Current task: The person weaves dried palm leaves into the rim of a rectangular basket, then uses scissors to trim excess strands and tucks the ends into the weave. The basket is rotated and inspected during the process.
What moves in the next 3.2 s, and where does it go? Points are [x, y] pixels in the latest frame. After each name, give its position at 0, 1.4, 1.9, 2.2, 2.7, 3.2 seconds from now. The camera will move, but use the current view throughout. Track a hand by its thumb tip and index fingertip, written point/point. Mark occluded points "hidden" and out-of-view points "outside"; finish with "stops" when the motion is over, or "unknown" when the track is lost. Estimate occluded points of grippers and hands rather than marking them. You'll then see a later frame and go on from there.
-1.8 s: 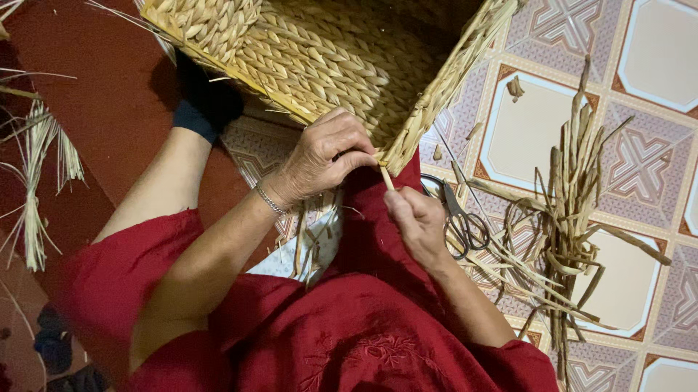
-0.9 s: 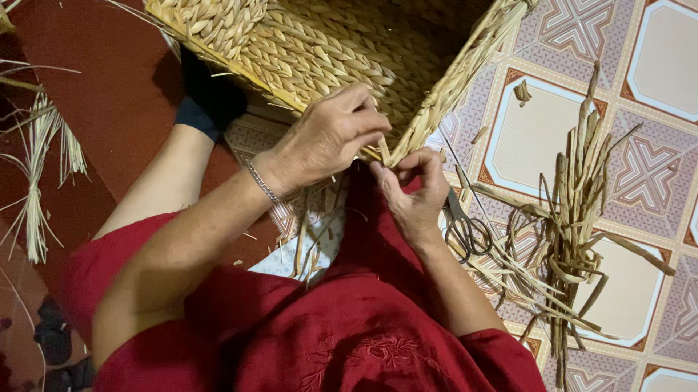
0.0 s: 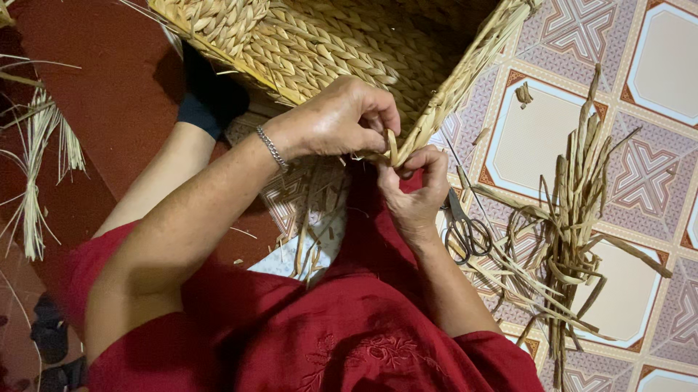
rectangular woven basket: [347, 54] [349, 38] [347, 40] [345, 41] [348, 50] [346, 44]
short dried palm leaf strand: [393, 147] [411, 127] [405, 137] [402, 140] [402, 166] [398, 160]
left hand: [384, 145]/[390, 134] [399, 131]/[395, 130] [397, 138]/[388, 134] [394, 136]/[393, 135] [383, 144]/[390, 133] [334, 107]/[331, 94]
right hand: [383, 160]/[411, 163] [411, 143]/[417, 142] [400, 150]/[403, 149] [401, 155]/[393, 148] [401, 178]/[407, 173] [398, 190]/[404, 180]

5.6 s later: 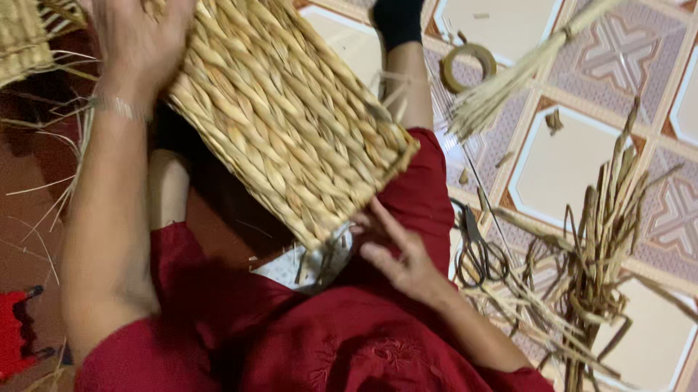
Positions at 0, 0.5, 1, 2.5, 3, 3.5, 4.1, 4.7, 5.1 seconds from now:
rectangular woven basket: [273, 109] [270, 139] [232, 104] [226, 85] stops
black metal scissors: [476, 244] [476, 248] [490, 233] [416, 191] [417, 186] [406, 182] [403, 167] [402, 164] [383, 139]
left hand: [201, 28]/outside [309, 233]/[290, 179] [316, 232]/[307, 190] [330, 240]/[322, 194] [331, 239]/[324, 193] [332, 238]/[324, 193] [333, 237]/[326, 192] [331, 234]/[326, 191] [333, 229]/[327, 188]
right hand: [370, 251]/[376, 205] [470, 262]/[480, 260] [479, 246]/[495, 229] [419, 218]/[415, 182] [425, 210]/[412, 174] [410, 209]/[405, 175] [408, 193]/[407, 157] [399, 179]/[406, 160] [386, 177]/[401, 134]

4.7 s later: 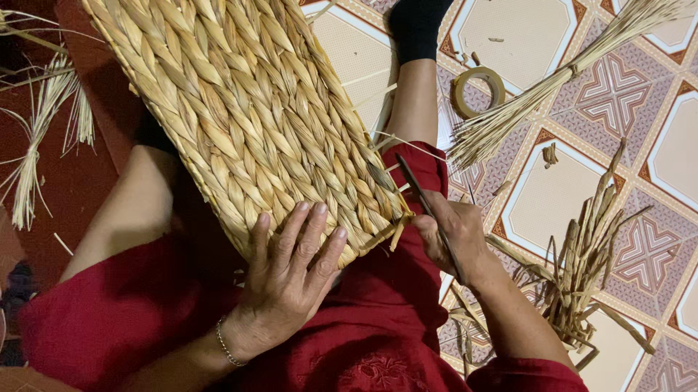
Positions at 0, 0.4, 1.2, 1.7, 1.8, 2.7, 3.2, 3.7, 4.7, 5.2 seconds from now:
black metal scissors: [430, 212] [421, 189] [427, 195] [438, 198] [438, 188] [411, 173] [411, 173] [407, 167] [433, 163] [411, 159]
left hand: [338, 267]/[342, 228] [341, 263]/[343, 225] [337, 262]/[342, 225] [338, 263]/[342, 224] [339, 262]/[342, 223] [339, 263]/[343, 226] [348, 265]/[337, 211] [359, 178]/[361, 121] stops
right hand: [412, 213]/[417, 191] [403, 215]/[418, 165] [419, 215]/[423, 174] [440, 199]/[418, 174] [437, 197]/[418, 169] [402, 176]/[400, 145] [406, 169]/[398, 163] [400, 165]/[395, 143] [455, 165]/[408, 144] [414, 157]/[398, 140]

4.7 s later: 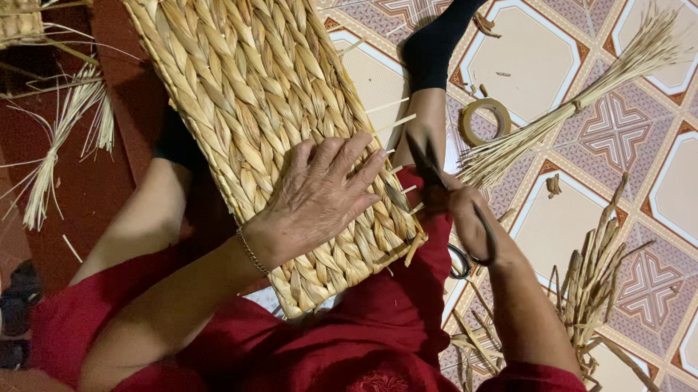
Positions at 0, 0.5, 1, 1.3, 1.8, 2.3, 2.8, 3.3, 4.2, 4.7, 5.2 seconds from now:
rectangular woven basket: [275, 136] [272, 133] [273, 133] [273, 133] [278, 131] [278, 131] [279, 125] [291, 124] stops
black metal scissors: [445, 191] [424, 186] [416, 180] [429, 177] [410, 158] [414, 148] [432, 135] [416, 92] [380, 67] [409, 86] [435, 90]
left hand: [375, 204]/[379, 149] [375, 203]/[378, 151] [377, 204]/[376, 152] [377, 203]/[376, 150] [378, 202]/[374, 153] [378, 202]/[375, 152] [379, 199]/[376, 150] [383, 194]/[379, 145] stops
right hand: [467, 195]/[421, 170] [427, 184]/[411, 167] [417, 173]/[407, 180] [426, 169]/[405, 165] [410, 149]/[398, 167] [410, 144]/[401, 162] [459, 109]/[405, 118] [434, 67]/[391, 85] [374, 50]/[373, 75] [424, 57]/[384, 84] [467, 61]/[395, 79]

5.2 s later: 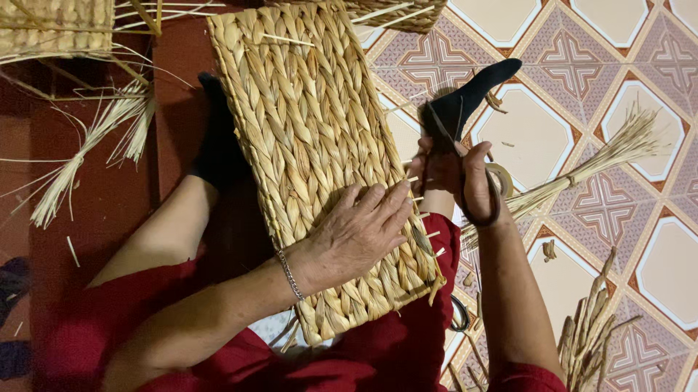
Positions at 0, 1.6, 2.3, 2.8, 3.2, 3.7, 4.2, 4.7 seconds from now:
rectangular woven basket: [323, 169] [317, 170] [313, 166] [291, 118] [316, 154] [302, 145] [297, 145] [308, 140]
black metal scissors: [456, 158] [449, 236] [447, 259] [412, 242] [452, 214] [428, 180] [431, 173] [518, 137]
long thin pale strip: hidden hidden hidden hidden hidden [491, 73] [491, 73] [518, 101]
left hand: [404, 241]/[406, 198] [241, 43]/[198, 12] outside unknown
right hand: [488, 140]/[420, 143] [441, 237]/[429, 239] [416, 272]/[421, 251] [391, 248]/[396, 228] [451, 215]/[435, 190] [438, 189]/[398, 164] [439, 190]/[404, 173] [493, 120]/[495, 109]

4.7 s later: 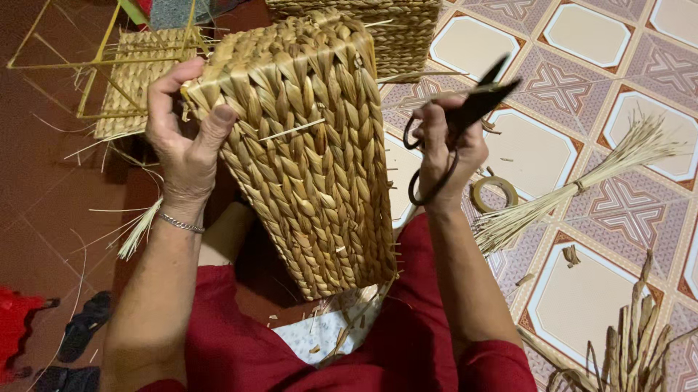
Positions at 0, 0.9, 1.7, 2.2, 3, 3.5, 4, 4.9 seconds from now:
black metal scissors: [458, 122] [497, 105] [514, 103] [491, 139] [402, 143] [399, 142] [400, 144] [404, 132]
long thin pale strip: [447, 95] [462, 88] [477, 84] [473, 85] [473, 85] [473, 85] [473, 85] hidden
right hand: [434, 112]/[436, 105] [470, 84]/[481, 78] [492, 79]/[502, 71] [482, 129]/[460, 118] [393, 142]/[393, 147] [392, 142]/[391, 151] [396, 142]/[392, 155] [397, 131]/[392, 132]

